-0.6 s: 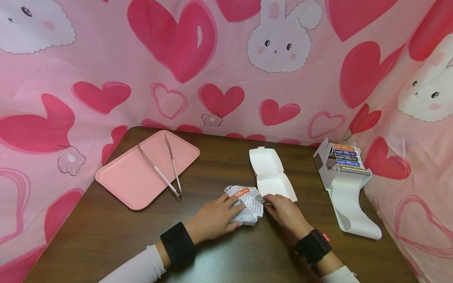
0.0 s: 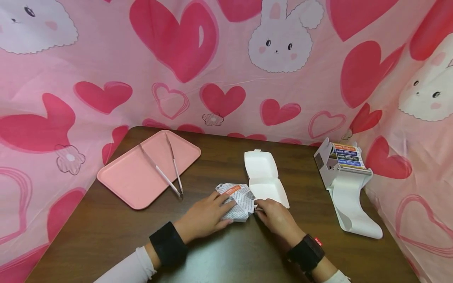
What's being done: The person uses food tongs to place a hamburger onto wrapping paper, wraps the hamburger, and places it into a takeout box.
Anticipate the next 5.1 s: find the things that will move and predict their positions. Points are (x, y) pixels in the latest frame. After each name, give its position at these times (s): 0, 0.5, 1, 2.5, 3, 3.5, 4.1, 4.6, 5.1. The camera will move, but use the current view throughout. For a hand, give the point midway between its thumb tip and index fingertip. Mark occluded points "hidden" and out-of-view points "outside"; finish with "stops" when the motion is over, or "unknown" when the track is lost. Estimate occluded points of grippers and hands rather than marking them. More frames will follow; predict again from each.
paper-wrapped hamburger: (235, 202) (227, 203) (219, 207) (203, 214) (201, 215) (193, 217) (192, 215) (195, 209) (236, 197)
white clamshell takeout box with printed lid: (265, 180) (261, 184) (256, 187) (243, 193) stops
left hand: (232, 214) (222, 215) (214, 219) (196, 229) (192, 225) (179, 213) (176, 210) (180, 203) (219, 192)
right hand: (252, 211) (246, 216) (241, 221) (224, 231) (217, 210) (204, 208) (200, 211) (205, 201) (242, 191)

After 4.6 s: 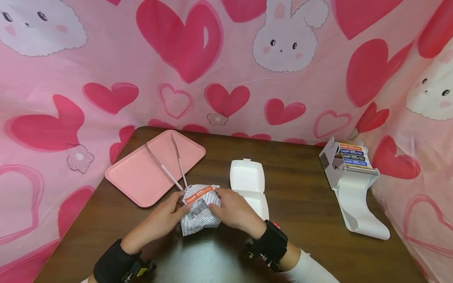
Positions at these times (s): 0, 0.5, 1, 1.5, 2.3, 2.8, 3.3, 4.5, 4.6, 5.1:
paper-wrapped hamburger: (200, 208) (244, 197) (257, 202) (257, 207) (255, 207) (256, 206) (257, 207) (255, 205) (255, 204) (259, 213)
left hand: (185, 202) (224, 191) (235, 199) (236, 202) (237, 215) (235, 214) (235, 213) (235, 206) (234, 204) (221, 178)
right hand: (209, 200) (247, 190) (258, 198) (257, 202) (255, 204) (254, 212) (253, 214) (258, 207) (259, 205) (266, 182)

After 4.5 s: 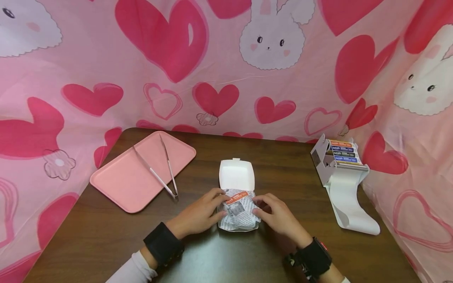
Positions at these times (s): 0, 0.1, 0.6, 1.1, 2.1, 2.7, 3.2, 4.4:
paper-wrapped hamburger: (239, 210) (239, 210) (243, 219) (243, 219) (243, 219) (243, 219) hidden hidden
white clamshell takeout box with printed lid: (237, 192) (236, 192) (236, 192) (236, 191) (240, 199) (242, 210) (239, 212) (239, 207)
left hand: (225, 208) (225, 206) (212, 179) (219, 173) (229, 176) (228, 208) (225, 221) (225, 209)
right hand: (249, 208) (250, 206) (256, 183) (249, 171) (255, 182) (253, 217) (249, 223) (249, 210)

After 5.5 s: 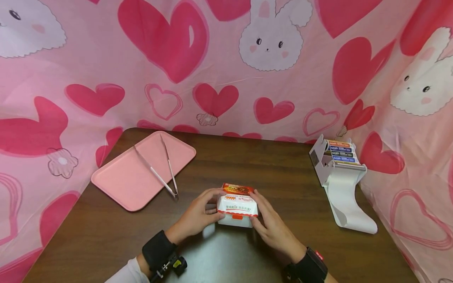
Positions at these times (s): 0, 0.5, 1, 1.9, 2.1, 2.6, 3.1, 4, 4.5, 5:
left hand: (222, 206) (224, 203) (225, 202) (226, 205) (226, 204) (227, 205) (226, 204) (224, 207) (225, 213) (228, 221)
right hand: (247, 207) (243, 205) (244, 204) (244, 205) (244, 206) (241, 204) (241, 203) (240, 207) (239, 212) (238, 222)

